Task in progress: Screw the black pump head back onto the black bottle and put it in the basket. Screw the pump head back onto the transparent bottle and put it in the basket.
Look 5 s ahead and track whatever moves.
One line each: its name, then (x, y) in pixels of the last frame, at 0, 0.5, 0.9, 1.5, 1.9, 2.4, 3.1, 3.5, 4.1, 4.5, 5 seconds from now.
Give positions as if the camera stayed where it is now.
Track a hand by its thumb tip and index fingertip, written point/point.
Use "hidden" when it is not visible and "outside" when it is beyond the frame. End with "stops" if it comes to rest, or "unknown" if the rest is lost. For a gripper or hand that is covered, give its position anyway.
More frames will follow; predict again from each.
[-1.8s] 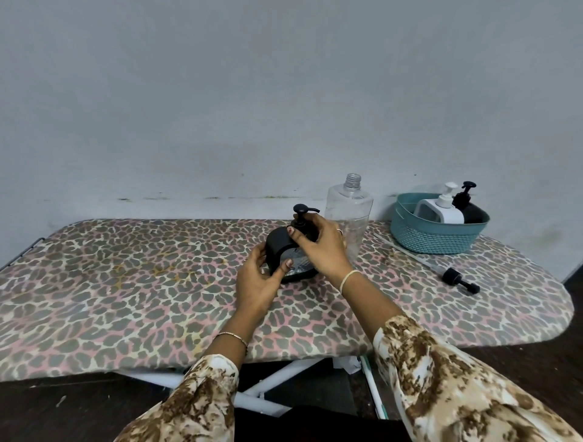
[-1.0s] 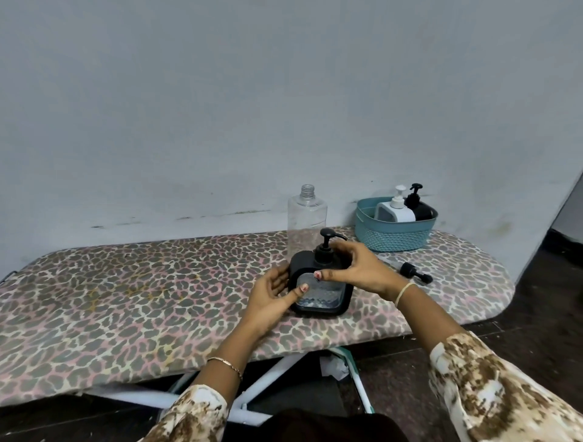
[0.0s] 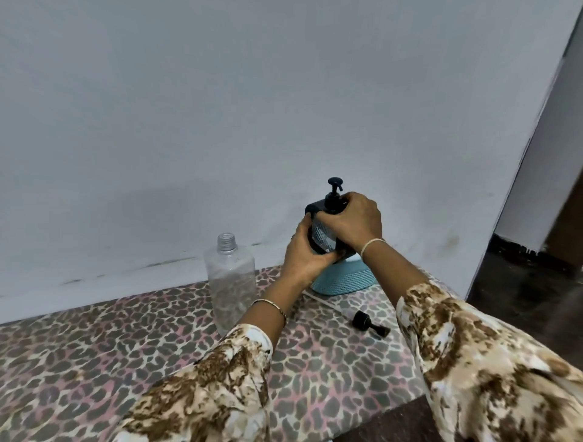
black square pump bottle with clear window: (328, 228) (319, 229) (320, 238) (322, 243) (324, 246) (319, 250) stops
black pump head with long tube: (362, 321) (362, 321) (362, 321) (362, 321) (362, 321) (362, 321) (366, 323) (364, 303) (351, 229) (336, 153) (277, 127)
left hand: (344, 251)/(316, 216) (336, 243)/(317, 218) (329, 255)/(316, 238) (324, 258)/(308, 237) (318, 253)/(314, 241) (325, 261)/(311, 238) (356, 324)/(372, 303) (356, 309)/(367, 287) (316, 261)/(300, 227) (234, 271)/(189, 243) (247, 273)/(202, 237)
right hand: (317, 211)/(333, 206) (312, 214)/(329, 208) (313, 237)/(334, 224) (315, 242)/(331, 242) (337, 251)/(334, 245) (343, 258)/(343, 242) (378, 321)/(382, 305) (373, 312)/(401, 298) (341, 227)/(347, 222) (324, 144)/(338, 145) (258, 121)/(273, 121)

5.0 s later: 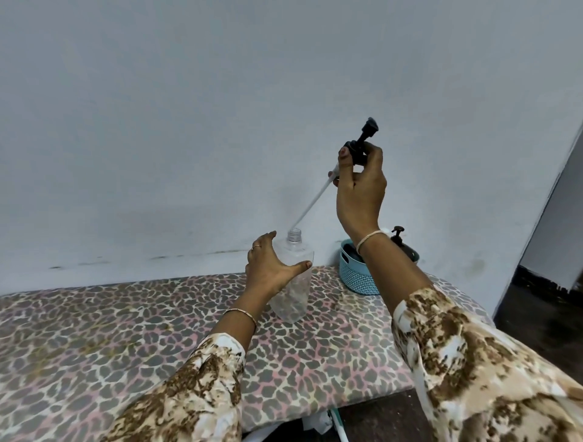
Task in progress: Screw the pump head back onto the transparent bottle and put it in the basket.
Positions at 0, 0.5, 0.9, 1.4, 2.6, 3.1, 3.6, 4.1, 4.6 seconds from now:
black pump head with long tube: (356, 152) (364, 139) (329, 171) (294, 210) (275, 244) stops
tall transparent bottle: (292, 277) (292, 276) (292, 277) (286, 285) (275, 298) stops
left hand: (310, 261)/(273, 230) (309, 267)/(278, 236) (308, 269)/(278, 237) (300, 271)/(273, 236) (296, 289)/(265, 249) stops
right hand: (346, 147)/(352, 147) (359, 135)/(362, 136) (321, 168)/(324, 167) (288, 210)/(290, 205) (263, 253)/(275, 240) (282, 240)/(283, 238) (270, 244)/(277, 239) stops

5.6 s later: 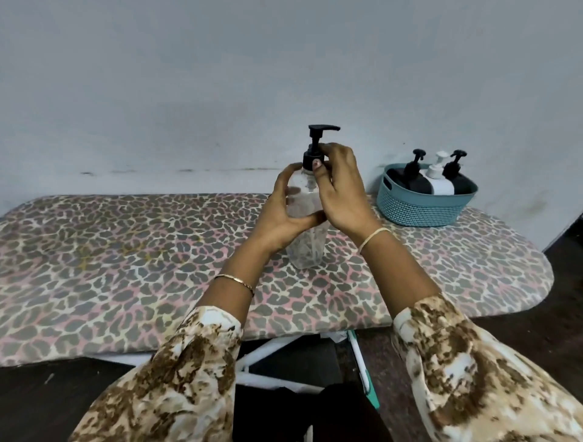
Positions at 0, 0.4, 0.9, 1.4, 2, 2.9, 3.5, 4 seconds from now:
black pump head with long tube: (313, 159) (314, 159) (314, 158) (314, 158) (312, 160) (377, 129) (374, 134) (375, 134)
tall transparent bottle: (306, 217) (306, 209) (308, 193) (311, 188) (308, 184) (368, 151) stops
left hand: (332, 213)/(303, 162) (329, 212)/(303, 161) (329, 196)/(302, 159) (334, 194)/(300, 165) (327, 194)/(296, 174) (385, 156)/(362, 132) (388, 152)/(361, 140) (390, 155)/(354, 132)
right hand: (314, 161)/(315, 147) (312, 162)/(315, 143) (310, 165)/(309, 150) (312, 163)/(312, 158) (311, 165)/(314, 159) (376, 129)/(378, 126) (374, 136)/(376, 134) (375, 138)/(385, 132)

